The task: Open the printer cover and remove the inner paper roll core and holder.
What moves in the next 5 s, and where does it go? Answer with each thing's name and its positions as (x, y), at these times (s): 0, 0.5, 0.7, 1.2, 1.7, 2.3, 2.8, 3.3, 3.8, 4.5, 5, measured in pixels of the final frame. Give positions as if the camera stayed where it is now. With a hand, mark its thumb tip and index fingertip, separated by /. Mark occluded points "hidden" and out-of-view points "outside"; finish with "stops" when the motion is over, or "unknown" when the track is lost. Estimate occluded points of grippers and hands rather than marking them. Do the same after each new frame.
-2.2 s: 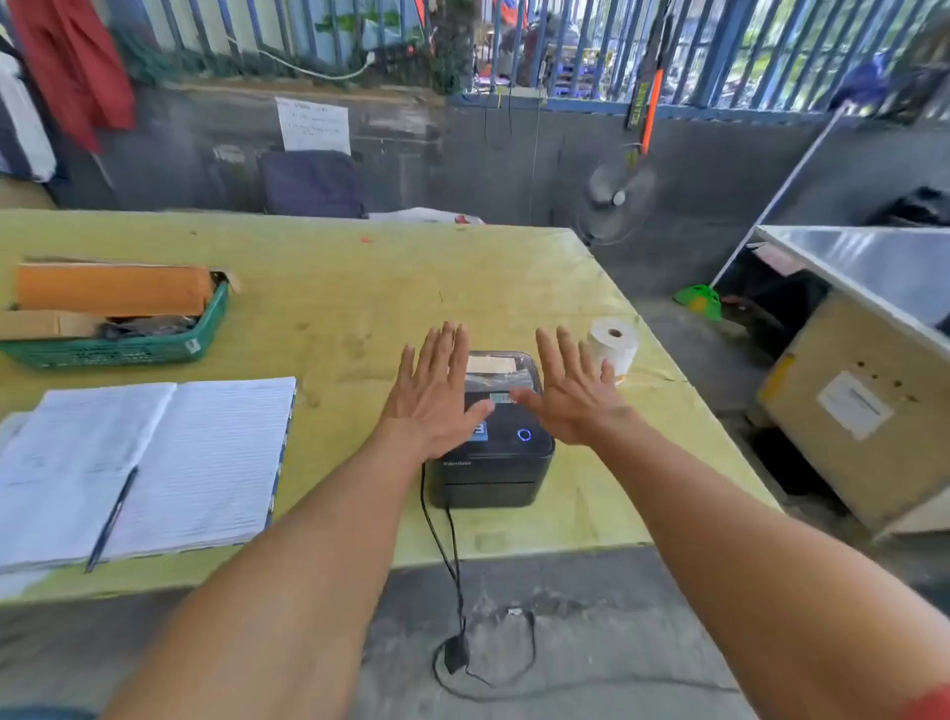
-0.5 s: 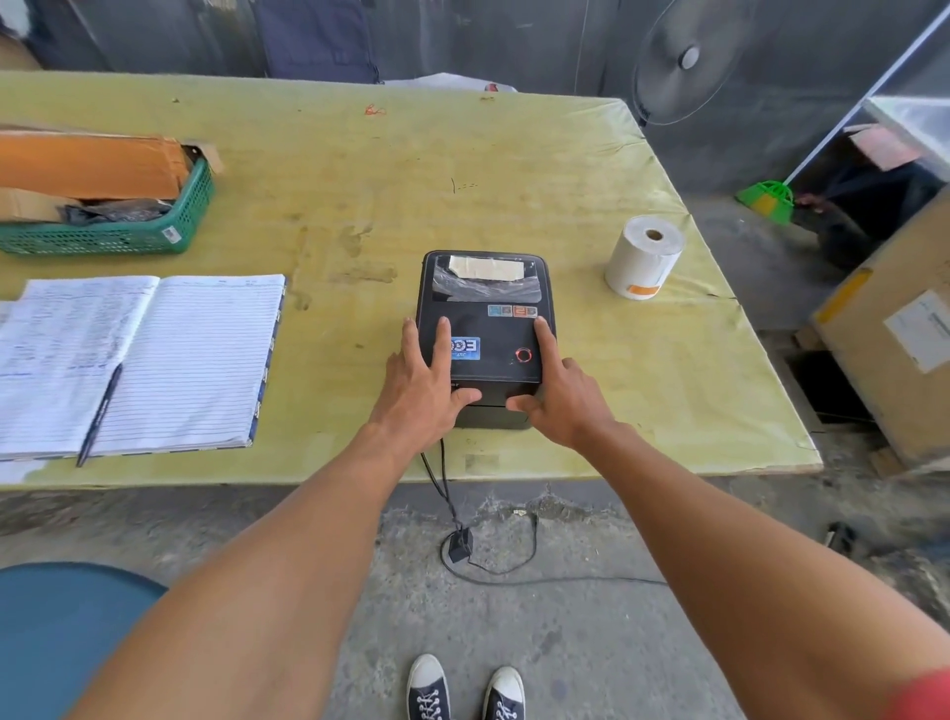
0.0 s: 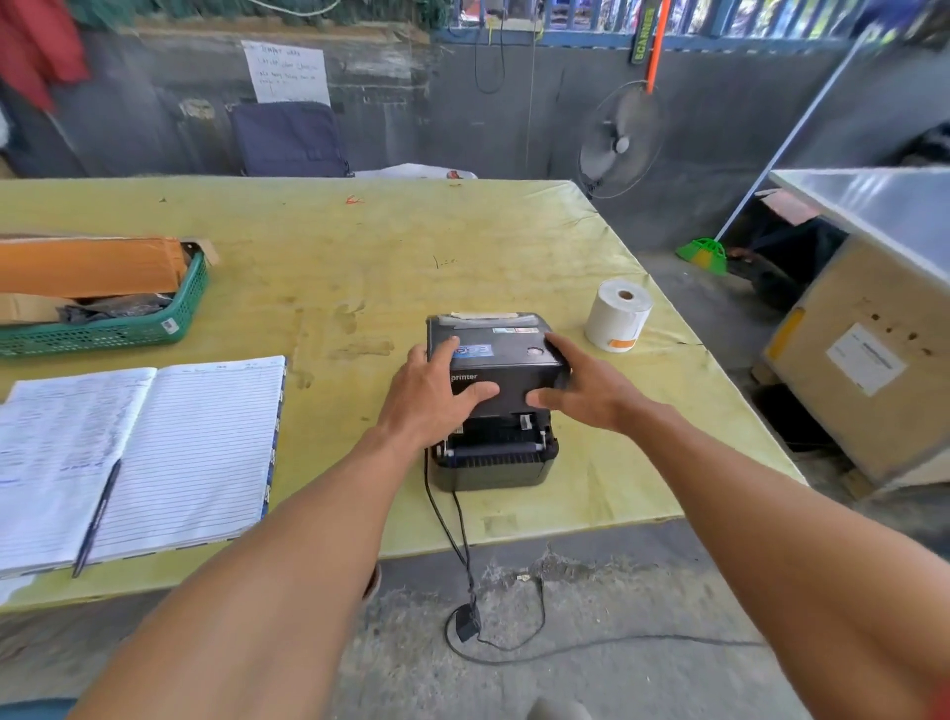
black label printer cover: (493, 359) (488, 287) (485, 271) stops
brown cardboard core: hidden (486, 374) (486, 374) (486, 374) (486, 374) (486, 373) (527, 342) (611, 377) (640, 424) (619, 404) (609, 414)
black holder spindle: hidden hidden hidden hidden hidden (525, 365) (585, 371) (651, 377) (672, 424) (695, 388) (661, 435)
black holder side plate: hidden hidden hidden hidden hidden (521, 365) (568, 347) (685, 391) (696, 426) stops
black holder side plate: hidden hidden hidden hidden hidden (450, 371) (483, 320) (564, 356) (597, 409) (578, 403) (566, 408)
left hand: (493, 382)/(451, 338) (454, 256)/(425, 273) (450, 233)/(428, 265) (449, 226)/(428, 259) (413, 261)/(415, 278) (458, 381)/(456, 367) (510, 323)/(503, 333) (588, 361)/(585, 373) (621, 415)/(621, 423) (596, 402)/(600, 404) (584, 411)/(590, 415)
right hand: (530, 396)/(547, 334) (520, 257)/(542, 270) (516, 231)/(533, 273) (514, 222)/(529, 271) (540, 282)/(562, 289) (513, 381)/(513, 365) (560, 336)/(557, 357) (669, 381)/(680, 400) (680, 408)/(705, 416) (724, 370)/(710, 371) (656, 400)/(661, 403)

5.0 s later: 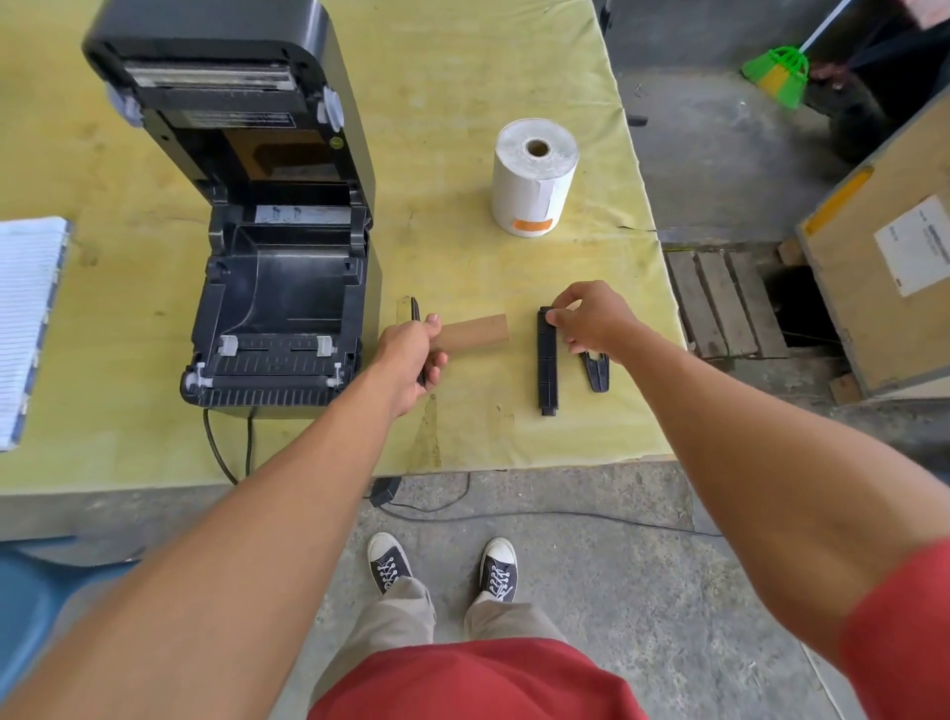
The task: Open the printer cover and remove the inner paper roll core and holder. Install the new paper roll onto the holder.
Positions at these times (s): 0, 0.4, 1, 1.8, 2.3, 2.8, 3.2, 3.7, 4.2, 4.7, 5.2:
brown cardboard core: (468, 334) (484, 309) (511, 347) (505, 363) stops
black holder side plate: (416, 319) (432, 299) (446, 341) (449, 364) stops
white paper roll: (533, 177) (533, 177) (533, 177) (533, 177) (533, 177) (533, 177) (538, 179) (538, 190) (518, 187) (499, 199) (487, 201)
small orange tape strip: (533, 224) (533, 224) (533, 224) (533, 224) (533, 224) (533, 224) (531, 225) (525, 237) (546, 163) (523, 152) hidden
left hand: (437, 326)/(442, 332) (455, 302)/(461, 314) (446, 342)/(445, 344) (458, 376)/(424, 343) (443, 324)/(422, 290) (469, 218)/(462, 173) (517, 189)/(525, 136) (546, 193)/(533, 164) (522, 120)/(503, 166) (469, 144)/(476, 173) (448, 151)/(457, 180)
right hand: (549, 314)/(557, 318) (506, 291)/(512, 312) (494, 329)/(513, 328) (485, 344)/(504, 321) (499, 317)/(525, 296) (521, 266)/(572, 238) (548, 235)/(594, 207) (542, 233)/(562, 194) (549, 171)/(558, 133) (528, 160)/(523, 161) (568, 120)/(575, 136)

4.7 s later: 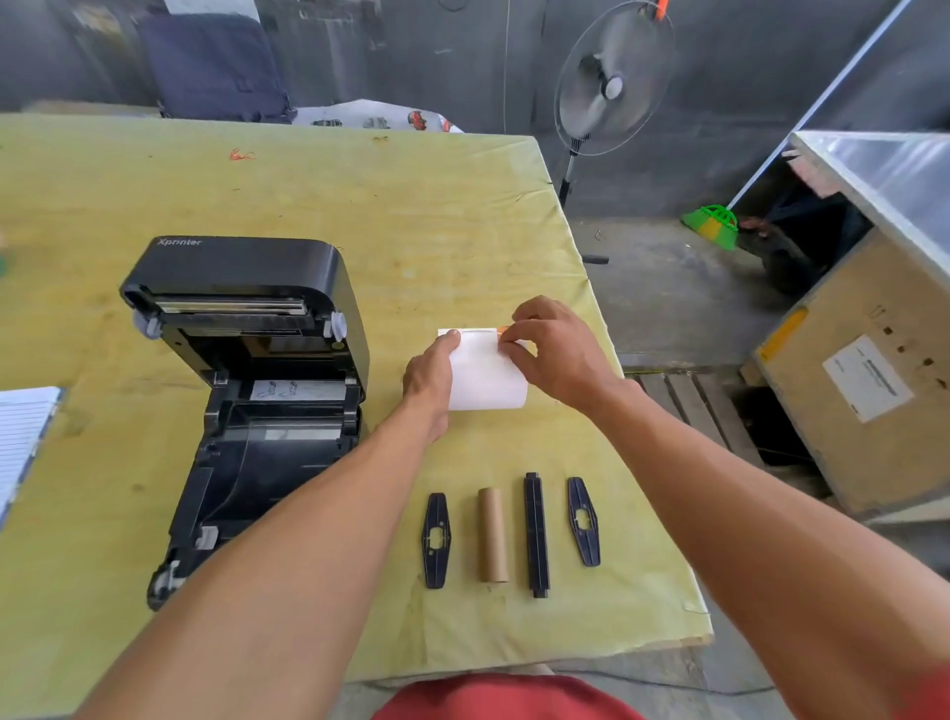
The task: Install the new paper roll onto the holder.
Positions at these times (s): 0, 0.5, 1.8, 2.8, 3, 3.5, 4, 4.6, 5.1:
black holder spindle: (536, 534) (536, 534) (536, 534) (536, 534) (536, 534) (536, 534) (536, 534) (577, 421) (539, 356)
white paper roll: (484, 368) (472, 369) (466, 377) (493, 407) (506, 399) (509, 403) (482, 406) (473, 381) (459, 381)
small orange tape strip: (505, 333) hidden hidden hidden hidden hidden (533, 411) stops
left hand: (457, 334)/(463, 356) (438, 338)/(446, 361) (432, 342)/(439, 364) (461, 367)/(453, 414) (482, 355)/(460, 380) (494, 367)/(488, 380) (462, 380)/(462, 384) (449, 357)/(453, 360) (435, 356)/(445, 366)
right hand: (510, 349)/(506, 346) (543, 313)/(550, 321) (492, 366)/(493, 386) (515, 380)/(512, 412) (528, 366)/(529, 402) (530, 355)/(530, 402) (554, 458)/(564, 461) (587, 410)/(604, 397) (554, 352)/(562, 331)

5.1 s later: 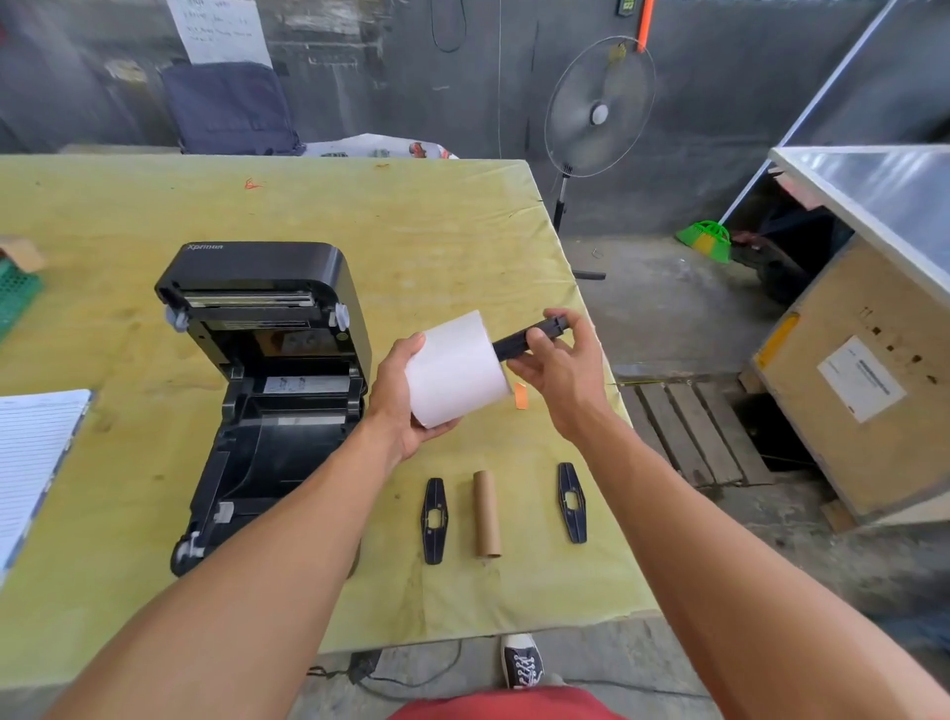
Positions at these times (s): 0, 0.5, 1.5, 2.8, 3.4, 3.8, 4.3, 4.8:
black holder spindle: (522, 341) (504, 369) (516, 349) (520, 347) (524, 353) hidden hidden hidden
black holder side plate: (572, 502) (572, 502) (572, 501) (525, 349) (520, 354) (532, 359) (534, 361) (541, 324)
white paper roll: (453, 370) (455, 382) (469, 365) (471, 358) (474, 363) (486, 368) (489, 374) (493, 354)
left hand: (429, 344)/(438, 354) (432, 352)/(440, 365) (447, 341)/(449, 350) (451, 328)/(453, 340) (456, 333)/(457, 344) (469, 336)/(468, 349) (472, 338)/(468, 356) (479, 319)/(472, 343)
right hand: (535, 337)/(542, 319) (509, 367)/(499, 364) (546, 482)/(571, 458) (529, 326)/(531, 341) (534, 364)/(527, 351) (541, 363)/(535, 363) (540, 364)/(535, 368) (503, 323)/(519, 354)

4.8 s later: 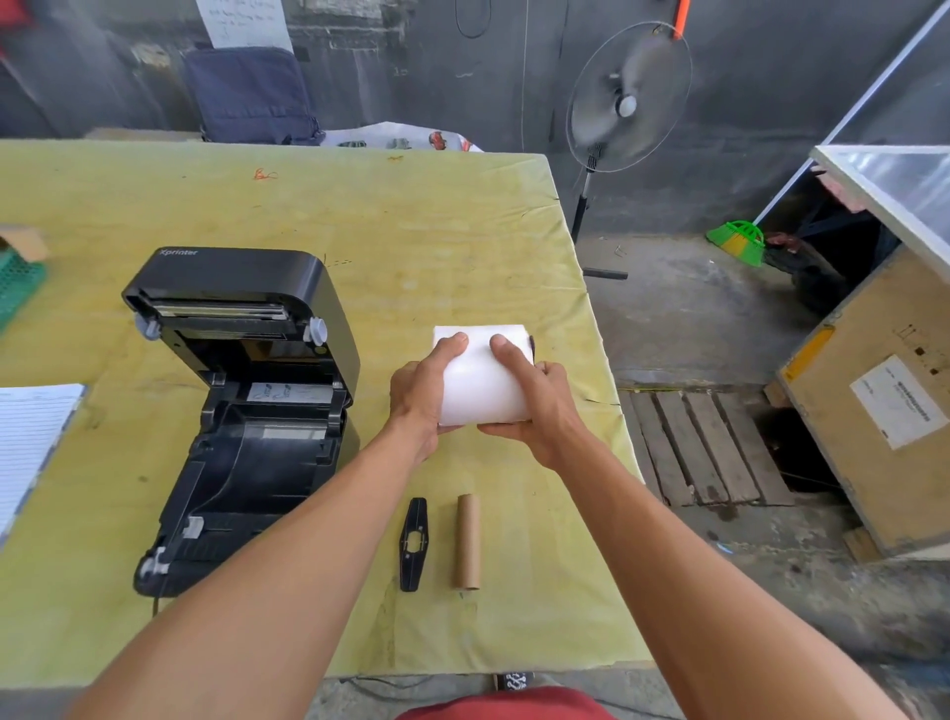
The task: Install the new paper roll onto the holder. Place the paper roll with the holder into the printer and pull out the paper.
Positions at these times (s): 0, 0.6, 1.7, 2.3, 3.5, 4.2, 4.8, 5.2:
black holder spindle: hidden hidden (426, 367) (396, 392) (295, 428) hidden hidden hidden
black holder side plate: (531, 347) (532, 333) (539, 335) (520, 367) (428, 401) (417, 417) hidden hidden
black holder side plate: (414, 543) (414, 543) (401, 362) (372, 400) (291, 436) hidden hidden hidden
white paper roll: (481, 374) (480, 357) (485, 360) (459, 392) (368, 431) (355, 431) (296, 444) (234, 421)
left hand: (466, 338)/(460, 360) (449, 309)/(456, 340) (374, 345)/(389, 360) (384, 352)/(383, 380) (295, 442)/(297, 400) (289, 426)/(298, 413) (258, 432)/(253, 441) (190, 410)/(201, 416)
right hand: (491, 344)/(512, 373) (489, 333)/(497, 356) (491, 337)/(497, 353) (460, 368)/(477, 378) (368, 402)/(383, 404) (385, 414)/(384, 415) (334, 398)/(344, 427) (268, 377)/(304, 401)

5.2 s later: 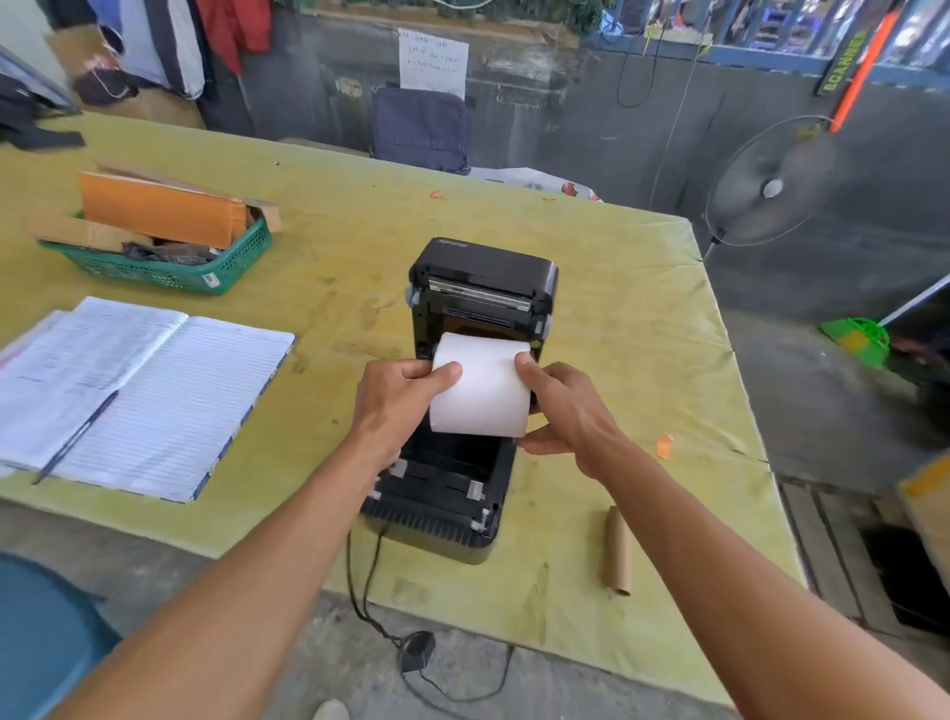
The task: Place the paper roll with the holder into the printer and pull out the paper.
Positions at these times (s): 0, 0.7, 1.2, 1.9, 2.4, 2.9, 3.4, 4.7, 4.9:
white paper roll: (481, 384) (458, 390) (452, 398) (455, 406) (460, 410) stops
left hand: (463, 367)/(457, 374) (433, 383)/(431, 376) (431, 393)/(428, 387) (431, 402)/(433, 391) (439, 413)/(432, 370) (433, 453)/(424, 379) (441, 438)/(452, 361) (440, 450)/(440, 398) (431, 453)/(438, 403)
right hand: (521, 354)/(525, 383) (466, 390)/(496, 395) (453, 394)/(487, 402) (461, 407)/(488, 418) (460, 423)/(504, 396) (462, 436)/(510, 379) (465, 443)/(489, 407) (474, 461)/(474, 445) (474, 469)/(469, 455)

